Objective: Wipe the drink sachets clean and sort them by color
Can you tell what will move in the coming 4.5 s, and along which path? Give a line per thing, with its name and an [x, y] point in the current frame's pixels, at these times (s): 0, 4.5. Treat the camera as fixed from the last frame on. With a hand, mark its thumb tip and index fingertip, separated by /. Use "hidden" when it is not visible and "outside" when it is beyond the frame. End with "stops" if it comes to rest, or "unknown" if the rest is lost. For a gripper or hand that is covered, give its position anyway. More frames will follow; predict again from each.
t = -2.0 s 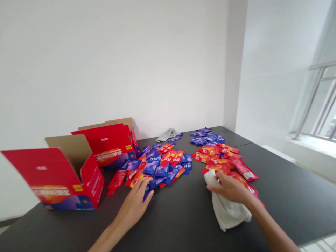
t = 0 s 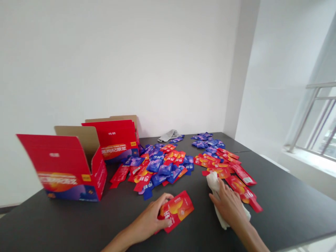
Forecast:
white wiping cloth: [223, 202] [209, 204]
red drink sachet: [176, 210] [173, 162]
left hand: [172, 225]/[175, 202] [157, 194]/[159, 183]
right hand: [215, 194]/[219, 181] [181, 162]/[182, 159]

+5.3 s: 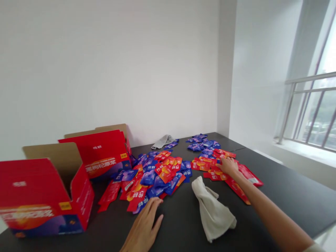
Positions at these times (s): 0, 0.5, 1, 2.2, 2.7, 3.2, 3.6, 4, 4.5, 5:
white wiping cloth: [213, 211] [213, 211] [213, 211] [208, 210] [188, 235] outside [188, 243] [195, 226] [187, 248] outside
red drink sachet: [218, 173] [218, 173] hidden [174, 228] [176, 232] [184, 222] [177, 221] [178, 221] [179, 219] [181, 217]
left hand: [160, 215]/[163, 202] [160, 215]/[164, 203] [160, 216]/[164, 203] [163, 216]/[160, 224] [166, 227]/[167, 230] stops

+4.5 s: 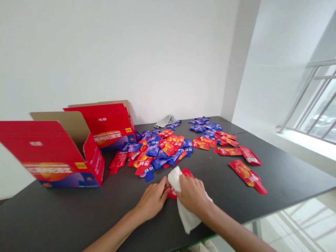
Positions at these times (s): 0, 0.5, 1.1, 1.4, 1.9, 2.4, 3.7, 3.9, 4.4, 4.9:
white wiping cloth: [187, 202] [186, 205] [208, 180] [210, 182] [225, 173] [225, 173] [225, 173] [225, 173] [216, 173] [186, 184]
red drink sachet: [180, 183] [182, 182] [156, 144] stops
red drink sachet: hidden [208, 142] [208, 142] [208, 142] [208, 142] [205, 142] [213, 143] [180, 175] [175, 185] [172, 189]
left hand: [169, 189]/[170, 188] [169, 188]/[170, 189] [153, 152]/[151, 151] [155, 156]/[151, 149] [169, 179]/[174, 169] [166, 178]/[170, 169] [167, 176]/[169, 166] [174, 186]/[175, 175] [175, 188]/[172, 199] [176, 197]/[173, 191]
right hand: [181, 189]/[182, 181] [180, 188]/[181, 180] [202, 169]/[203, 170] [203, 170]/[204, 172] [213, 159]/[217, 158] [208, 149]/[209, 143] [225, 143]/[225, 142] [197, 167]/[197, 168] [209, 165]/[210, 157] [189, 182]/[187, 175]

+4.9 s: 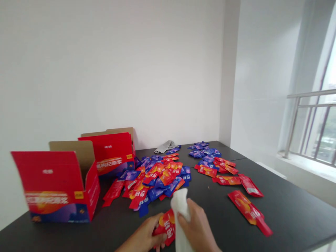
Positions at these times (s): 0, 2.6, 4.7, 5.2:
white wiping cloth: [182, 220] [179, 244] [210, 214] [210, 214]
red drink sachet: [167, 227] [166, 231] [171, 168] [171, 168]
left hand: [170, 237]/[169, 230] [171, 229]/[168, 234] [152, 213]/[158, 202] [152, 213]/[159, 202]
right hand: [185, 217]/[184, 208] [174, 226]/[175, 214] [208, 167]/[211, 166] unknown

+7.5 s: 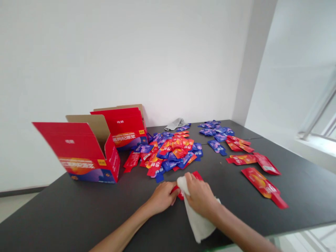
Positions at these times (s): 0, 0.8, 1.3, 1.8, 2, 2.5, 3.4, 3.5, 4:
white wiping cloth: [198, 213] [205, 191] [199, 202] [202, 204] [203, 191] [200, 213] [203, 214] [204, 195] hidden
right hand: [192, 188]/[188, 179] [193, 178]/[194, 173] [190, 183]/[189, 174] [193, 184]/[191, 176] [195, 180]/[195, 175] [191, 187]/[189, 177] [194, 187]/[189, 178] [195, 184]/[194, 178] unknown

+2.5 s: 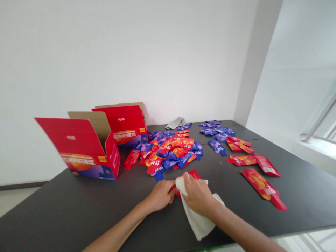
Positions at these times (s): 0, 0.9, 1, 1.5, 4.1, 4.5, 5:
white wiping cloth: [198, 211] [201, 212] [203, 193] hidden [227, 171] stops
red drink sachet: [234, 146] [234, 146] [234, 146] [234, 146] [234, 146] [235, 143] [232, 136]
left hand: [180, 186]/[176, 196] [178, 189]/[177, 196] [179, 189]/[178, 195] [179, 188]/[179, 193] [173, 181]/[182, 174] [174, 180]/[183, 174] [175, 177]/[182, 171]

